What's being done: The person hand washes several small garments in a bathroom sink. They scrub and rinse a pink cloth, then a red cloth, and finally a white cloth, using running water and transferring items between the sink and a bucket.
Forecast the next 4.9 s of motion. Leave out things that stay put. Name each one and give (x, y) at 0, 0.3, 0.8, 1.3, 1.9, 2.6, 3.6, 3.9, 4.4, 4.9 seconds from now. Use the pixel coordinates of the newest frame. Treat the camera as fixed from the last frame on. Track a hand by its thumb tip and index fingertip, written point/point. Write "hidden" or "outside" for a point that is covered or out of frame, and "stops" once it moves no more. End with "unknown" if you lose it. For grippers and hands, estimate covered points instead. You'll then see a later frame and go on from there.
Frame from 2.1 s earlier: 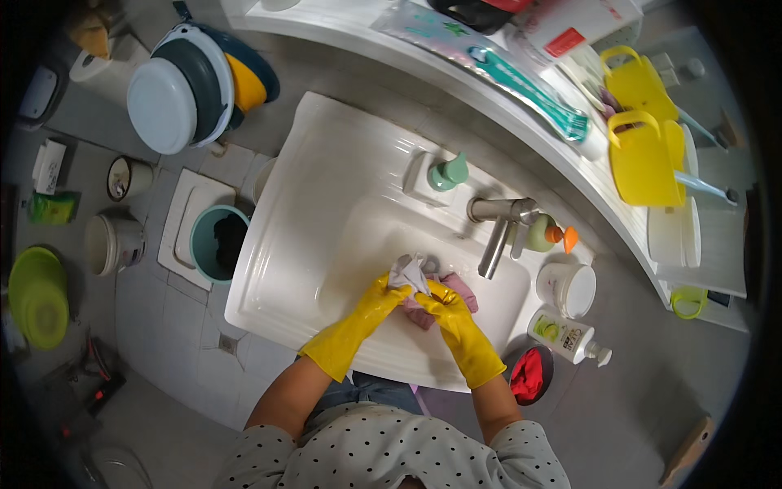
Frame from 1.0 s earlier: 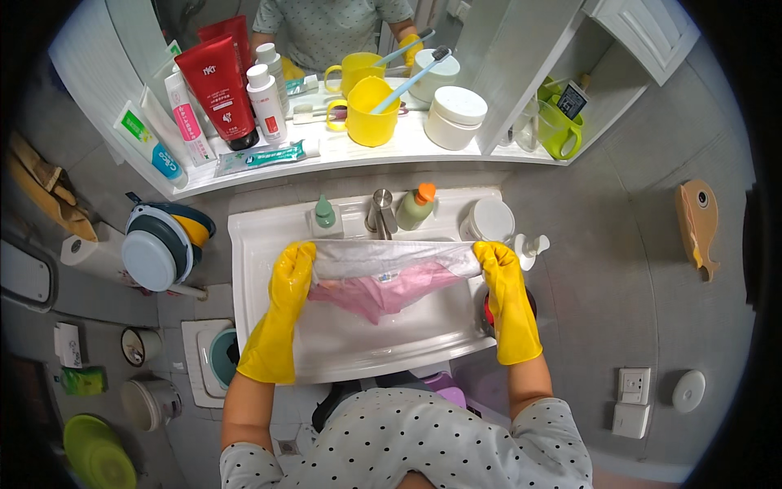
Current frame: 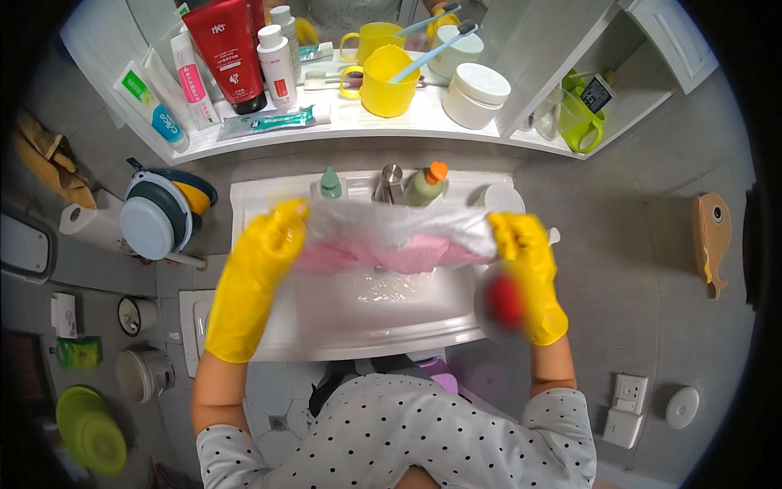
pink underwear with white waistband: (391, 238) (385, 277) (402, 225) (400, 250) (387, 241) (384, 272) (378, 272) (387, 284) (379, 258) (395, 283)
left hand: (301, 225)/(305, 208) (330, 273)/(330, 271) (299, 202)/(313, 179) (352, 272)/(360, 261) (300, 203)/(312, 194) (353, 279)/(346, 258) (383, 283)/(373, 252) (385, 299)/(381, 287) (371, 283)/(373, 263) (382, 295)/(382, 287)
right hand: (494, 225)/(493, 219) (452, 267)/(445, 267) (532, 204)/(525, 196) (457, 235)/(452, 232) (520, 206)/(511, 202) (419, 259)/(421, 253) (389, 277)/(396, 258) (394, 301)/(393, 283) (398, 273)/(397, 255) (387, 290)/(384, 274)

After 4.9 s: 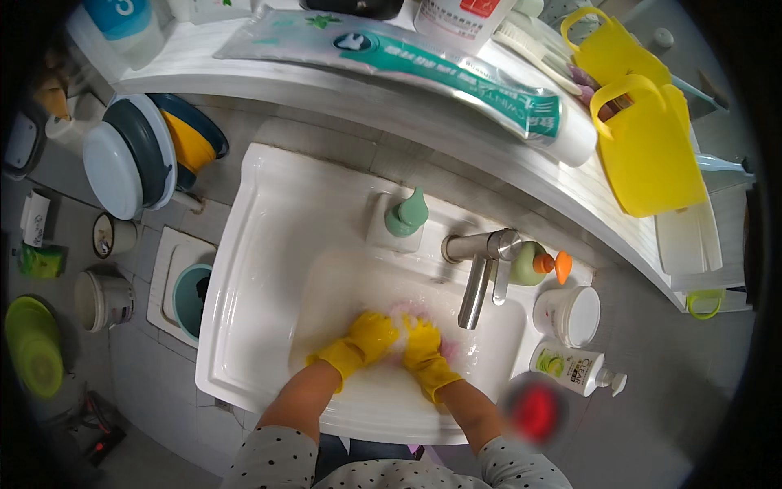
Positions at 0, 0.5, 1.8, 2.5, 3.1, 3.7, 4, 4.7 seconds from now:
pink underwear with white waistband: (409, 330) (399, 330) (392, 319) (501, 341) (409, 343) (376, 342) (385, 345) (391, 349)
left hand: (391, 343)/(393, 333) (363, 338)/(360, 327) (438, 371)/(444, 360) (402, 320)/(398, 290) (398, 331)/(416, 331) (374, 329)/(388, 318) (398, 313)/(397, 305) (383, 337)/(389, 322)
right hand: (396, 331)/(398, 313) (441, 329)/(441, 319) (455, 342)/(440, 332) (599, 399)/(596, 347) (434, 351)/(405, 335) (419, 345)/(391, 340) (399, 369)/(375, 357) (417, 367)/(388, 362)

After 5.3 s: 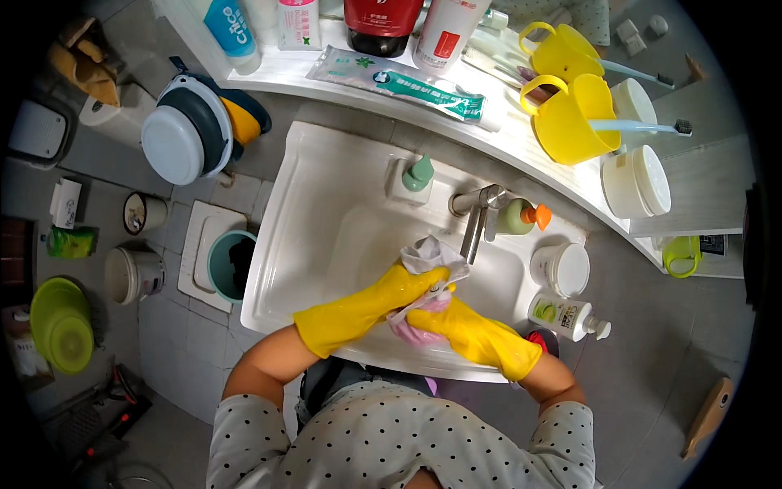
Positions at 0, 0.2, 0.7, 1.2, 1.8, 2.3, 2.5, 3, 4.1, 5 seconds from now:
pink underwear with white waistband: (425, 290) (414, 267) (405, 271) (265, 270) (226, 268) stops
left hand: (445, 272)/(446, 270) (423, 265)/(428, 259) (390, 274)/(388, 260) (217, 279)/(227, 259) (224, 267)/(228, 259) (402, 327)/(398, 337) (408, 336)/(408, 342) (312, 273)/(316, 266) (308, 212)/(309, 191) (340, 177)/(342, 167)
right hand: (419, 320)/(406, 314) (406, 272)/(395, 272) (406, 305)/(411, 278) (382, 295)/(387, 283) (380, 304)/(384, 292) (422, 254)/(413, 243) (435, 260)/(422, 253) (457, 277)/(458, 276) (326, 239)/(317, 222) (404, 307)/(401, 303)

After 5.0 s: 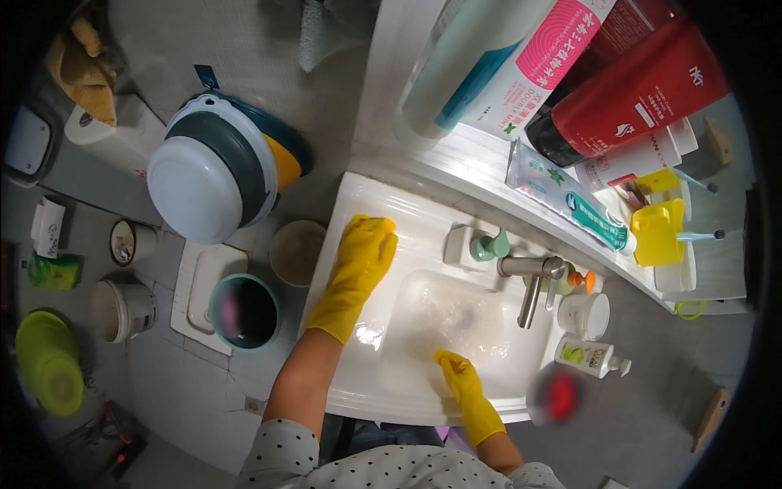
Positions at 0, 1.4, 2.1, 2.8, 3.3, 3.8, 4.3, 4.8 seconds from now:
red underwear: (561, 396) (561, 396) (561, 396) (523, 398) (502, 325) (464, 333) (435, 324) (481, 345)
small dark metal pot: (558, 396) (558, 396) (555, 391) (511, 395) (497, 320) (455, 326) (427, 314) (470, 336)
left hand: (396, 239)/(400, 229) (462, 268)/(459, 264) (416, 358)/(425, 353) (452, 348)/(453, 338) (425, 342)/(423, 334) (372, 377)/(373, 367) (377, 373)/(376, 362) (510, 339)/(510, 318)
right hand: (442, 361)/(437, 356) (450, 375)/(442, 364) (544, 404)/(564, 381) (528, 412)/(532, 396) (503, 326)/(519, 302) (472, 319)/(479, 314) (446, 332)/(450, 312) (482, 351)/(486, 332)

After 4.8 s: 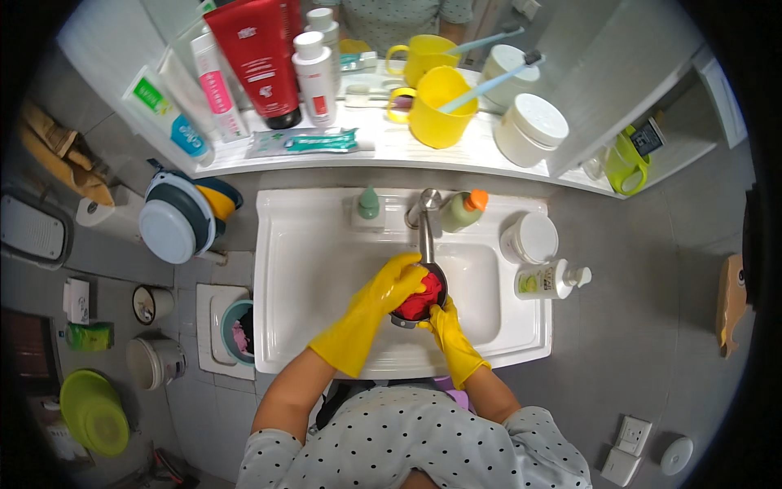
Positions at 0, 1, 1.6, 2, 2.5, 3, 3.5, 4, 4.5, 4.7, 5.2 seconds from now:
red underwear: (419, 297) (430, 285) (427, 287) (412, 290) (394, 295) (404, 300) (352, 311) (297, 295) (289, 297) (283, 297) (282, 288)
small dark metal pot: (417, 295) (413, 284) (413, 284) (411, 286) (400, 292) (405, 299) (350, 307) (295, 294) (288, 297) stops
left hand: (422, 278)/(422, 261) (425, 273)/(426, 267) (418, 268)/(417, 262) (385, 297)/(373, 285) (387, 313)/(375, 286) (390, 322)/(377, 293) (339, 332)/(332, 310) (286, 312)/(284, 308) (268, 329)/(273, 323) (293, 320)/(282, 301) (280, 286)/(280, 272)
right hand: (431, 305)/(434, 289) (430, 300)/(434, 286) (429, 300)/(433, 284) (430, 301)/(430, 288) (417, 262)/(407, 264) (446, 222)/(430, 241) (439, 307)/(436, 318) (400, 312)/(400, 311) (307, 302)/(307, 296) (301, 295)/(304, 294) (309, 285)/(305, 279)

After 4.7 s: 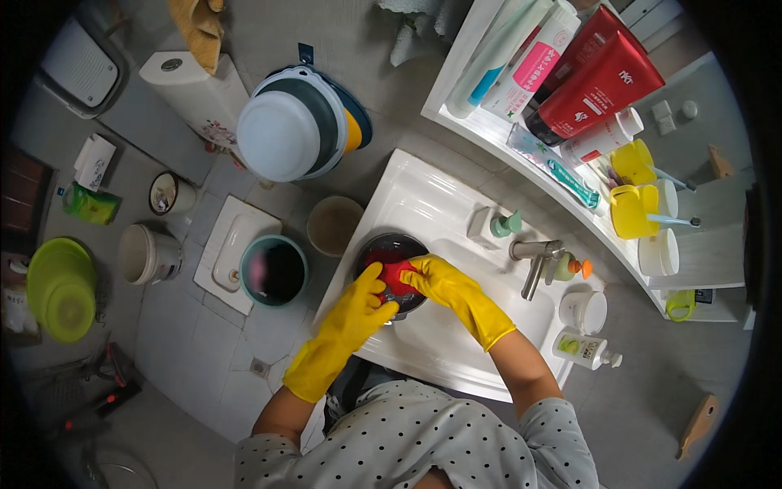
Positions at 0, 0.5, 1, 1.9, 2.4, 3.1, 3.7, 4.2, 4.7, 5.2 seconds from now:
red underwear: (393, 275) (414, 272) (428, 269) (410, 273) (410, 287) (429, 293) (451, 287) (462, 291) (463, 284) (444, 298)
left hand: (388, 302)/(380, 275) (403, 266)/(405, 250) (406, 263)/(404, 251) (411, 257)/(418, 251) (402, 260)/(388, 244) (397, 296)/(402, 277) (388, 266)/(393, 229) (402, 283)/(417, 275) (412, 276)/(414, 257) (411, 284)/(413, 236)
right hand: (400, 276)/(399, 275) (434, 278)/(428, 268) (474, 252)/(463, 253) (428, 289)/(425, 258) (433, 301)/(429, 313) (460, 272)/(457, 273) (482, 266)/(466, 255) (505, 273)/(479, 235) (515, 261)/(497, 238) (496, 287)/(482, 265)

